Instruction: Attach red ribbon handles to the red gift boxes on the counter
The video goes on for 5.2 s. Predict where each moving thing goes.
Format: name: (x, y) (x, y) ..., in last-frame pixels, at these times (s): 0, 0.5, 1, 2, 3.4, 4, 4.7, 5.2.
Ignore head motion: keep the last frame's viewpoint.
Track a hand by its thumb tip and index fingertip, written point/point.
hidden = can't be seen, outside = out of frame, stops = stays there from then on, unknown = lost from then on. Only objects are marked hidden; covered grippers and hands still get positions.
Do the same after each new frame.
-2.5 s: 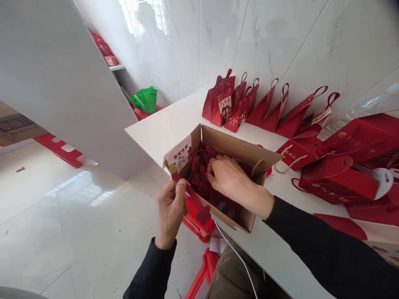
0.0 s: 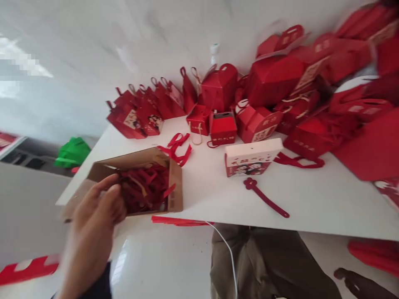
red flower-tipped handle strap: (266, 199) (266, 199) (265, 196) (278, 217) (287, 216) (261, 187) (250, 183) (243, 207)
small gold rivet: hidden (244, 217) (232, 203) (214, 182) stops
left hand: (128, 186)/(126, 178) (228, 201)/(245, 193) (227, 192)/(229, 182) (254, 188)/(249, 186) (255, 195)/(259, 191) (256, 193)/(258, 194) (255, 191)/(264, 196) (267, 199)/(264, 207)

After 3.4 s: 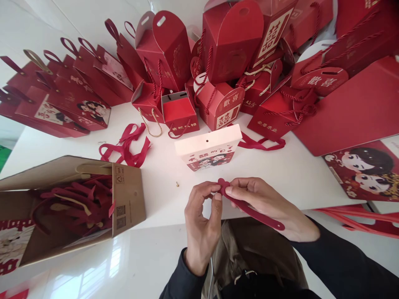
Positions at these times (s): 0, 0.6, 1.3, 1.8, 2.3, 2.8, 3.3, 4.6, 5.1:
red flower-tipped handle strap: (251, 211) (226, 182) (213, 180) (208, 208) (247, 176) (211, 190) (246, 140) (210, 180) (201, 164)
cream and red illustrated gift box: (209, 149) (209, 149) (209, 149) (209, 149) (210, 150) (215, 153) (222, 168) stops
left hand: (218, 195)/(222, 190) (219, 192)/(222, 192) (216, 193)/(226, 196) (229, 199)/(228, 206) (198, 157)/(166, 127) (198, 157)/(201, 153) (223, 164)/(219, 156) (222, 166)/(231, 158) (230, 158)/(227, 157)
right hand: (220, 188)/(229, 201) (226, 190)/(224, 190) (228, 196)/(226, 201) (232, 203)/(228, 208) (263, 194)/(258, 195) (241, 176)/(229, 177) (252, 157)/(241, 156) (239, 156)/(236, 158) (240, 158)/(235, 159)

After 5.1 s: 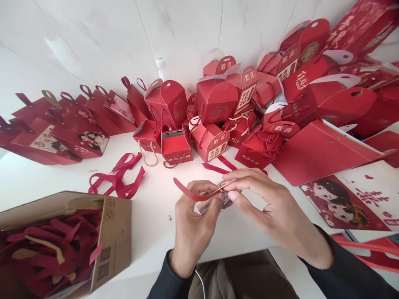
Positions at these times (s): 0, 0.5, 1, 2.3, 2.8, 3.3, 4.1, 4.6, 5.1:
red flower-tipped handle strap: (196, 196) (207, 206) (236, 193) (237, 191) (243, 206) (243, 209) (243, 201) stops
cream and red illustrated gift box: (216, 198) (227, 208) (223, 211) (226, 206) (229, 206) stops
left hand: (223, 192)/(220, 191) (233, 206)/(237, 206) (228, 208)/(229, 207) (227, 209)/(228, 202) (226, 210)/(227, 204) (224, 208)/(227, 204) (234, 210)/(229, 207) stops
right hand: (231, 193)/(226, 194) (218, 184)/(198, 188) (247, 170)/(241, 170) (217, 196)/(220, 193) (235, 206)/(226, 201) (231, 208)/(222, 199) (235, 209)/(228, 203) (237, 210)/(231, 200) (237, 213)/(232, 206)

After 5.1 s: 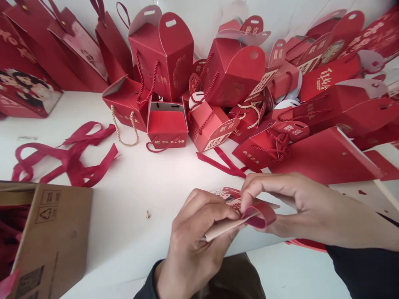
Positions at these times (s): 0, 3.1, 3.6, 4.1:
red flower-tipped handle strap: (259, 215) outside outside outside
cream and red illustrated gift box: (232, 213) (15, 75) (22, 76) (22, 76)
left hand: (243, 223)/(240, 218) outside unknown

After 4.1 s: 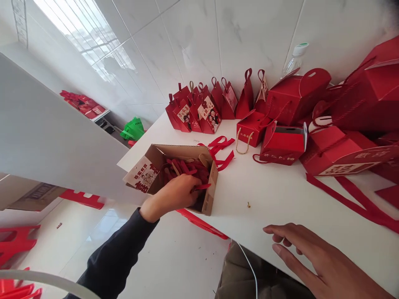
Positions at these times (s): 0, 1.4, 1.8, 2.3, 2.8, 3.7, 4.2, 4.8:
red flower-tipped handle strap: (202, 187) (282, 209) (308, 241) (300, 238) (325, 250) (325, 255) (299, 229) (333, 215)
left hand: (196, 191)/(198, 198) (316, 214)/(310, 201) (313, 215)/(320, 205) (310, 214)/(317, 213) (303, 219)/(332, 216) (318, 223)/(339, 216) (301, 211)/(313, 201) (320, 224)/(327, 222)
right hand: (275, 245)/(264, 233) (325, 210)/(313, 215) (325, 218)/(321, 222) (326, 214)/(319, 225) (331, 222)/(333, 235) (329, 213)/(322, 225) (334, 217)/(335, 227) (329, 220)/(333, 225)

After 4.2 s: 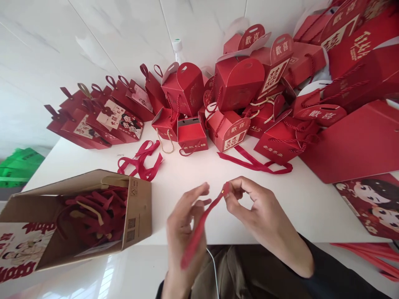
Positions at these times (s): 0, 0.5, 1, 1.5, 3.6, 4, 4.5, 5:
red flower-tipped handle strap: (201, 223) (220, 194) (220, 198) (218, 192) (372, 227) outside hidden (367, 276)
plain red gift box: (349, 143) (349, 143) (349, 143) (349, 143) (349, 143) (365, 142) outside (220, 188)
left hand: (204, 201)/(209, 188) (218, 205)/(222, 200) (211, 201)/(217, 201) (211, 200)/(218, 201) unknown
right hand: (226, 192)/(227, 200) (224, 196)/(225, 201) (224, 198)/(221, 205) (224, 196)/(221, 204) (373, 213)/(352, 205) outside outside (328, 242)/(335, 243)

